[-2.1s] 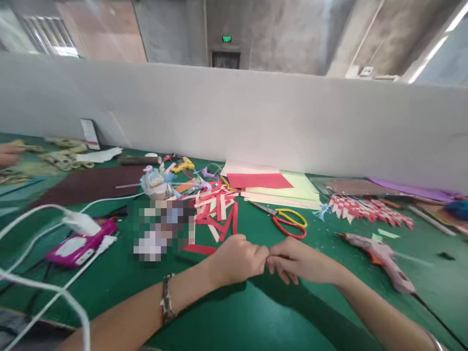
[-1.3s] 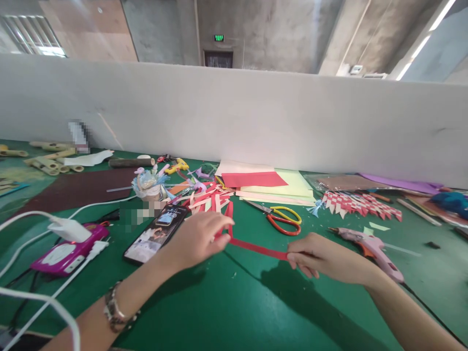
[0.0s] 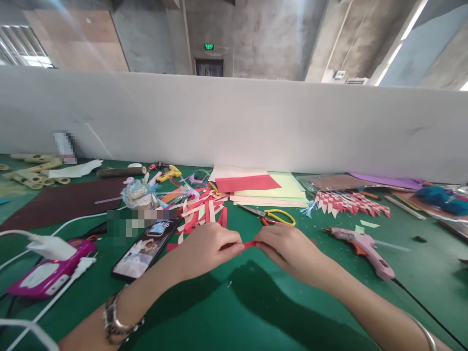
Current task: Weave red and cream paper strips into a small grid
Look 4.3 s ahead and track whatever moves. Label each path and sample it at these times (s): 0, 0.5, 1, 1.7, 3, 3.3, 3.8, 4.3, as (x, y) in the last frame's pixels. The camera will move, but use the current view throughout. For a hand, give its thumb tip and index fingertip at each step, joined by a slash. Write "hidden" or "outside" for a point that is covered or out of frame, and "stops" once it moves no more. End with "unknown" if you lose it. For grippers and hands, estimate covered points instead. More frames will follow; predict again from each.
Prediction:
red paper strip: (249, 245) (242, 237) (245, 240) (253, 252) (245, 265) (250, 237) (248, 233) (233, 197)
left hand: (244, 246)/(236, 259) (221, 231)/(220, 240) (239, 250)/(239, 231) (237, 251)/(230, 272) (231, 257)/(229, 267) (186, 225)/(185, 233) (233, 200)/(244, 209) (239, 181)/(249, 182)
right hand: (258, 245)/(256, 249) (261, 236)/(269, 250) (265, 242)/(273, 255) (277, 252)/(280, 259) (261, 267)/(272, 287) (291, 248)/(302, 267) (258, 245)/(262, 270) (271, 232)/(269, 245)

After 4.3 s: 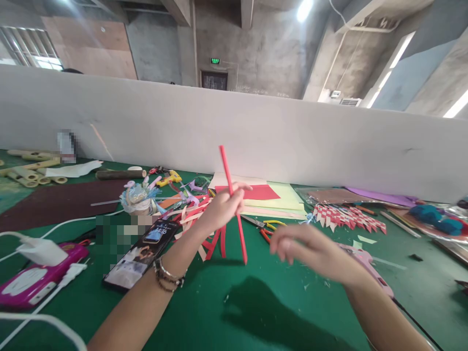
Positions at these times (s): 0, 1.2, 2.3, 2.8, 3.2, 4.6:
red paper strip: (236, 207) (270, 283) (237, 287) (247, 286) (238, 282) (240, 267)
left hand: (243, 191)/(252, 193) (254, 199)/(255, 198) (248, 199)/(243, 215) (240, 196)/(234, 212) (247, 199)/(239, 217) (247, 199)/(242, 216)
right hand: (275, 245)/(272, 258) (244, 214)/(247, 222) (248, 203)/(251, 216) (243, 207)/(246, 217) (249, 198)/(252, 214) (251, 201)/(253, 215)

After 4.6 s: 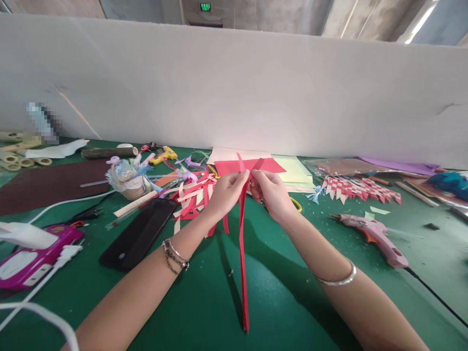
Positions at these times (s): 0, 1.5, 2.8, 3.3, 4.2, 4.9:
red paper strip: (242, 246) (243, 226) (245, 203) (233, 198) (246, 178) (248, 177)
left hand: (247, 169)/(242, 191) (248, 172)/(242, 192) (249, 171)/(244, 191) (237, 165)/(234, 187) (246, 168)/(243, 189) (246, 169)/(245, 189)
right hand: (252, 172)/(255, 188) (253, 168)/(256, 187) (254, 170)/(259, 187) (245, 179)/(256, 196) (252, 172)/(257, 191) (252, 173)/(259, 191)

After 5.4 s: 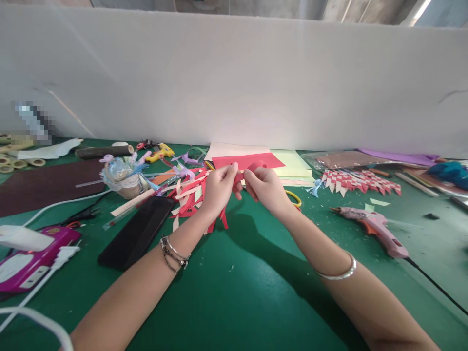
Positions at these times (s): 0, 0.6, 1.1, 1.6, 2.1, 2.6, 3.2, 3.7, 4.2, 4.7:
red paper strip: (241, 175) (242, 182) stops
right hand: (245, 172)/(255, 190) (245, 171)/(255, 186) (249, 166)/(256, 183) (247, 173)/(255, 186) (244, 171)/(254, 186) (243, 167)/(253, 185) (247, 168)/(250, 186) (239, 172)/(246, 191) (241, 170)/(245, 189) (242, 172)/(248, 191)

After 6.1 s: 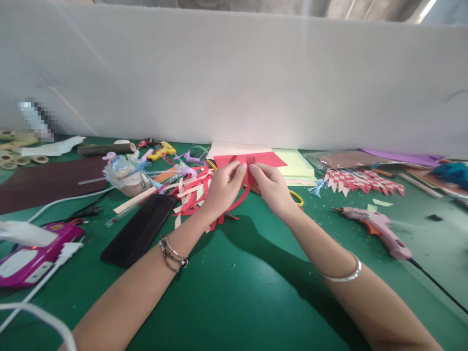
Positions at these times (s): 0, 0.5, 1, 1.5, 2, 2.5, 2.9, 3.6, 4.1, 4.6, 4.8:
red paper strip: (249, 181) (248, 180) (250, 181) (250, 181) (250, 181) (246, 183) (249, 181) (252, 173) (258, 171) (265, 162) (250, 180)
thin red paper offcut: hidden hidden hidden hidden hidden hidden hidden (227, 151) (227, 174) (228, 194) (231, 201)
left hand: (246, 164)/(236, 182) (248, 167)/(239, 187) (247, 170)/(239, 189) (246, 170)/(239, 191) (245, 168)/(239, 189) (240, 159)/(236, 182) (249, 161)/(236, 182) (235, 147)/(234, 172) (265, 202)/(268, 177) (242, 161)/(254, 166) (247, 170)/(261, 174)
right hand: (249, 165)/(255, 181) (249, 169)/(254, 186) (252, 171)/(259, 190) (252, 173)/(260, 192) (253, 169)/(257, 189) (248, 167)/(254, 188) (248, 165)/(258, 185) (253, 158)/(256, 180) (258, 183)/(261, 202) (295, 199)/(295, 212) (289, 158)/(281, 166)

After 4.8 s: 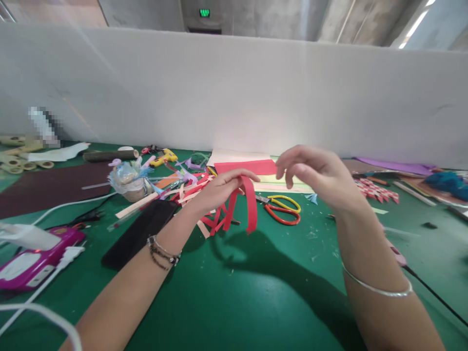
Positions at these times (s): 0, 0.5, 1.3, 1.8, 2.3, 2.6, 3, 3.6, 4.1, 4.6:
red paper strip: (248, 187) (245, 201) (237, 201) (224, 221) (223, 232) (228, 243) (254, 247) (251, 254) (247, 259) (250, 259)
left hand: (245, 178)/(259, 182) (252, 186)/(260, 193) (198, 223)/(209, 209) (128, 252)/(124, 221) (130, 236)/(121, 211) (211, 263)/(215, 218) (245, 253)/(241, 270) (242, 256)/(233, 264) (244, 261)/(236, 265) (244, 256)/(239, 272)
right hand: (282, 168)/(275, 175) (248, 191)/(243, 187) (266, 180)/(270, 183) (256, 190)/(262, 194) (257, 197)/(263, 200) (241, 224)/(249, 226) (258, 251)/(255, 240) (262, 256)/(266, 258) (255, 259)/(253, 268) (251, 260)/(251, 270)

